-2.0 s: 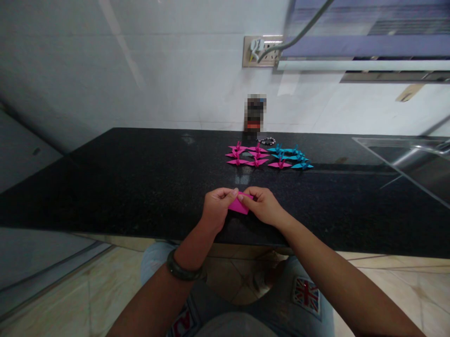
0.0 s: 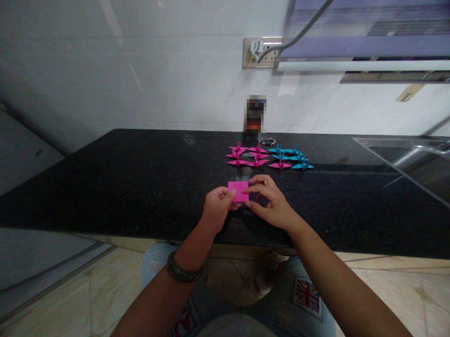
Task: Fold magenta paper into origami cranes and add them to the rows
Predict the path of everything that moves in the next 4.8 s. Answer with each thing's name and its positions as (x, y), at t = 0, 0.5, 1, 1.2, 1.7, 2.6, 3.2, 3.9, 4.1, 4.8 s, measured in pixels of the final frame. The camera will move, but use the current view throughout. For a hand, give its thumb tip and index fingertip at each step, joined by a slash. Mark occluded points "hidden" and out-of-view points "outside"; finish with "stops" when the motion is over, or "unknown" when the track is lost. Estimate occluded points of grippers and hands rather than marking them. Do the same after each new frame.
right hand: (249, 203)/(244, 194) (250, 197)/(246, 196) (249, 190)/(249, 195) (251, 187)/(252, 192) (248, 192)/(255, 199) (241, 197)/(244, 201) (239, 202)/(245, 202) (237, 202)/(244, 202) (238, 202)/(243, 202) (241, 193)/(243, 196)

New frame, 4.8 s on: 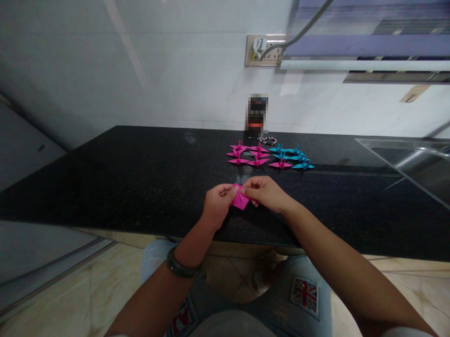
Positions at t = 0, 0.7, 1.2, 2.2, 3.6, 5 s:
right hand: (241, 191)/(243, 194) (245, 185)/(243, 183) (246, 185)/(243, 185) (244, 184)/(243, 187) (245, 185)/(241, 181) (244, 194)/(248, 200)

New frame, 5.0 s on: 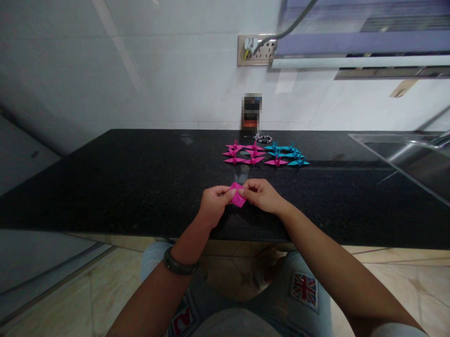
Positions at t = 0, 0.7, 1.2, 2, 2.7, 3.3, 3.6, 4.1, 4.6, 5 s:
folded magenta paper: (238, 196) (238, 197) (239, 200) (240, 194) (236, 189) (234, 183) (229, 183) (233, 188) (232, 189) (229, 193)
left hand: (236, 191)/(237, 191) (239, 193)/(238, 193) (238, 194)/(238, 195) (239, 196)/(241, 195) (236, 189)/(236, 196) (238, 190)/(236, 180) (229, 185)/(228, 181) (231, 186)/(231, 184) (229, 185)/(233, 183) (226, 184)/(231, 184)
right hand: (240, 192)/(244, 198) (235, 192)/(236, 191) (237, 189)/(237, 193) (239, 182)/(242, 187) (240, 182)/(244, 188) (242, 177)/(238, 186) (235, 187)/(238, 183) (236, 189)/(237, 186) (238, 187)/(234, 182) (241, 196)/(229, 187)

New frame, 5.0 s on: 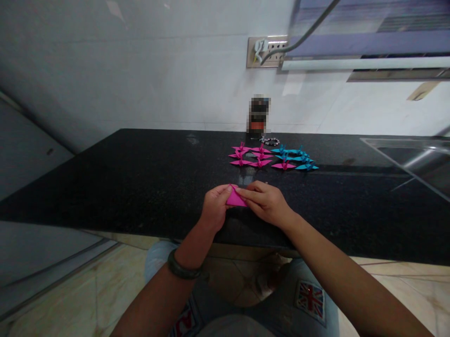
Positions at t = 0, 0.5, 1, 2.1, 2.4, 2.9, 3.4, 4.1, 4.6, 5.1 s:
folded magenta paper: (236, 197) (235, 199) (237, 199) (238, 199) (238, 198) (244, 200) (238, 189) (241, 187) (243, 191) (241, 195)
left hand: (233, 187)/(237, 187) (235, 188)/(238, 190) (235, 189)/(237, 189) (236, 189)/(238, 190) (236, 189)/(237, 190) (241, 193)/(242, 194) (234, 187)/(236, 186) (243, 194)/(242, 186) (244, 194)/(244, 189) (235, 189)/(233, 184)
right hand: (247, 200)/(235, 190) (245, 202)/(235, 196) (243, 197)/(247, 203) (243, 197)/(249, 203) (243, 194)/(249, 200) (248, 191)/(245, 192) (246, 197)/(240, 195) (247, 192)/(244, 193) (248, 188)/(249, 172) (245, 193)/(246, 192)

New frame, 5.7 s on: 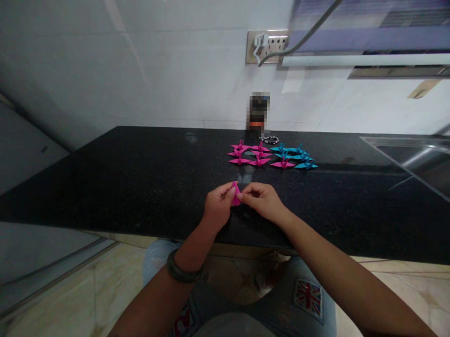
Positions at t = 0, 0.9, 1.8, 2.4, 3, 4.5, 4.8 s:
left hand: (237, 190)/(239, 183) (241, 192)/(244, 190) (242, 191)/(245, 191) (241, 192)/(244, 191) (240, 192)/(244, 193) (241, 192)/(243, 194) (238, 192)/(241, 196)
right hand: (240, 196)/(244, 200) (246, 187)/(245, 183) (246, 187)/(243, 185) (245, 185)/(243, 186) stops

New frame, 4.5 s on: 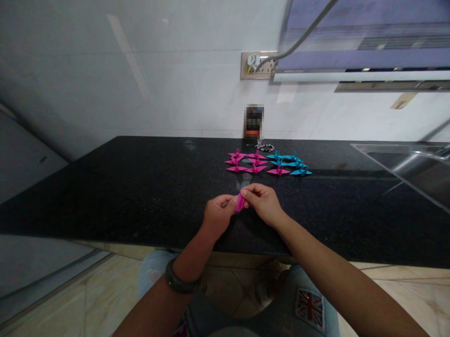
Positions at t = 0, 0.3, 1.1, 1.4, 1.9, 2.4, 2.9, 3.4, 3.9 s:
folded magenta paper: (239, 202) (237, 204) (240, 204) (236, 201) (237, 198) (245, 172) (244, 178) (241, 175) (240, 175)
left hand: (238, 200)/(240, 202) (236, 200)/(239, 204) (239, 201)/(241, 203) (235, 199)/(237, 202) (237, 195)/(237, 198) (247, 165)/(244, 163) (244, 166)/(243, 168) (239, 162)/(238, 166) (238, 163)/(237, 165)
right hand: (242, 192)/(241, 194) (240, 193)/(240, 196) (239, 192)/(244, 201) (242, 188)/(240, 199) (246, 182)/(240, 197) (247, 167)/(248, 172) (245, 170)/(248, 178) (246, 173)/(247, 178) (242, 173)/(244, 180)

